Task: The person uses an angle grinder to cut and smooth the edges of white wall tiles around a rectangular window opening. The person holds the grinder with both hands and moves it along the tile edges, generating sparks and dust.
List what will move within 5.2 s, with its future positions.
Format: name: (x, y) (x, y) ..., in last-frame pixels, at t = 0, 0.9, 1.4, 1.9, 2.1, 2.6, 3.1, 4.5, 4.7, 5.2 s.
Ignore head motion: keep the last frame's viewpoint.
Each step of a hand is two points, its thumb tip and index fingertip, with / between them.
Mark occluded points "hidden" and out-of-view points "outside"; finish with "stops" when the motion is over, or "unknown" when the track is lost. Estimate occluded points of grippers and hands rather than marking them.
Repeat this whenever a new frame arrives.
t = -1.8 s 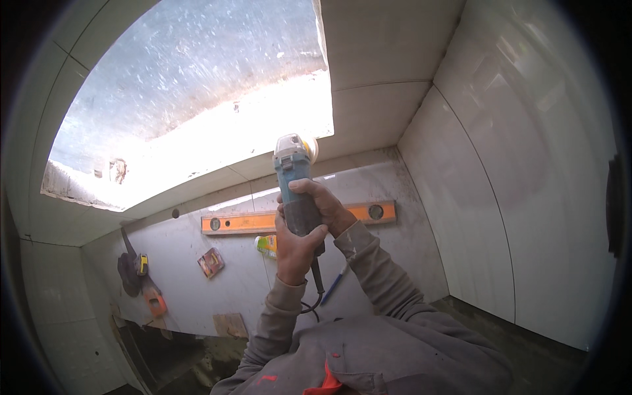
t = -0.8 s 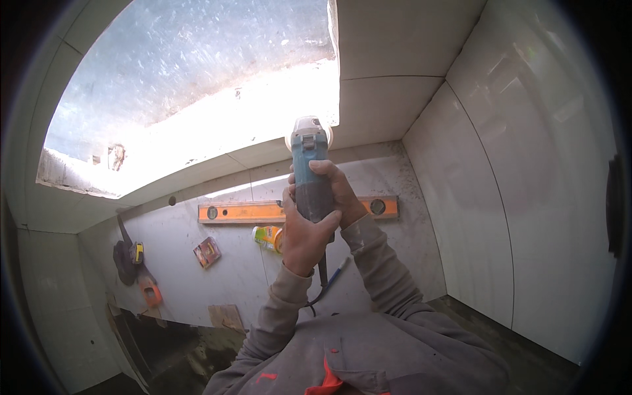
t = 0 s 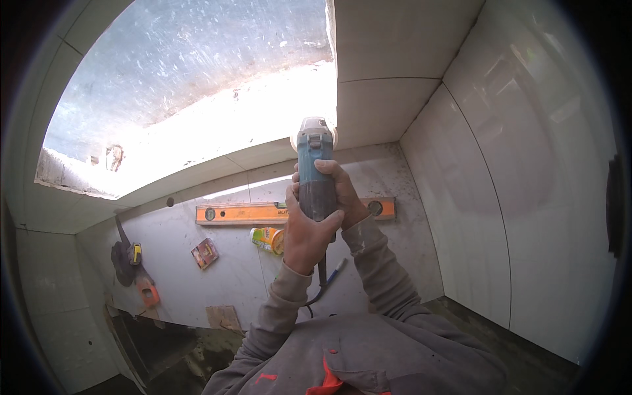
teal angle grinder: (316, 170) (317, 170) (305, 194) (351, 199) (336, 224) (309, 225) (296, 178) (312, 149) stops
left hand: (340, 212)/(299, 184) (339, 212)/(299, 187) (335, 251)/(312, 216) (374, 277)/(345, 215) (346, 304)/(358, 259) (341, 291)/(326, 262) (325, 238)/(322, 215) (334, 204)/(334, 186) stops
right hand: (319, 161)/(300, 169) (320, 159)/(301, 168) (294, 202)/(296, 195) (329, 227)/(340, 206) (309, 256)/(315, 226) (293, 245)/(299, 226) (282, 194)/(300, 176) (299, 169)/(321, 153) stops

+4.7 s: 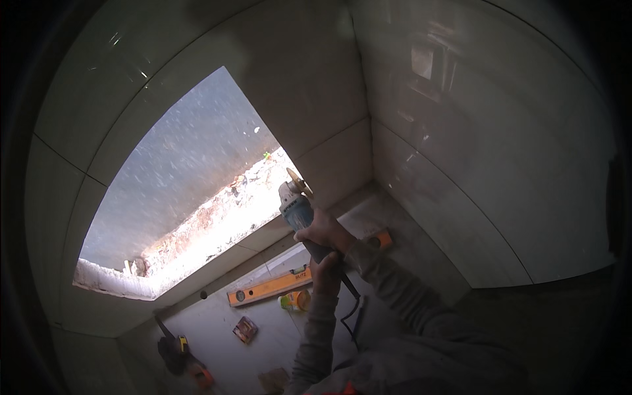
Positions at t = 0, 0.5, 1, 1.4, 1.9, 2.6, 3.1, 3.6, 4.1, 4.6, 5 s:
left hand: (332, 254)/(330, 241) (333, 254)/(330, 241) (335, 258)/(331, 244) (335, 259)/(332, 244) (337, 260)/(332, 243) (337, 265)/(333, 250) (333, 265)/(328, 247) (331, 267)/(327, 251) stops

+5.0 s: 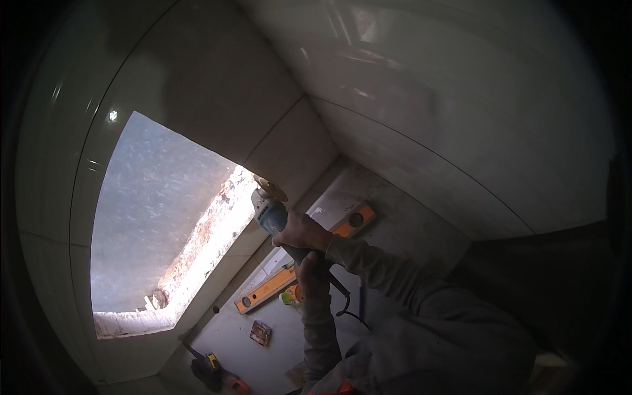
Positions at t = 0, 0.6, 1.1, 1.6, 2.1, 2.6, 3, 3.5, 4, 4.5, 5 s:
teal angle grinder: (275, 219) (264, 242) (271, 273) (273, 239) (274, 221) (271, 213) (271, 211) (273, 209) stops
left hand: (309, 254)/(310, 243) (313, 276)/(305, 259) (318, 303)/(305, 292) (312, 277)/(307, 256) (302, 255)/(309, 246) (301, 245)/(307, 231) (307, 239)/(304, 223) (308, 236)/(305, 221) (309, 237)/(305, 222) (310, 238)/(307, 225) (313, 241)/(309, 225)
right hand: (276, 244)/(290, 221) (270, 267)/(279, 243) (269, 297)/(271, 282) (275, 263)/(287, 235) (275, 244)/(290, 217) (272, 234)/(286, 209) (273, 231)/(288, 211) (275, 228)/(288, 210) stops

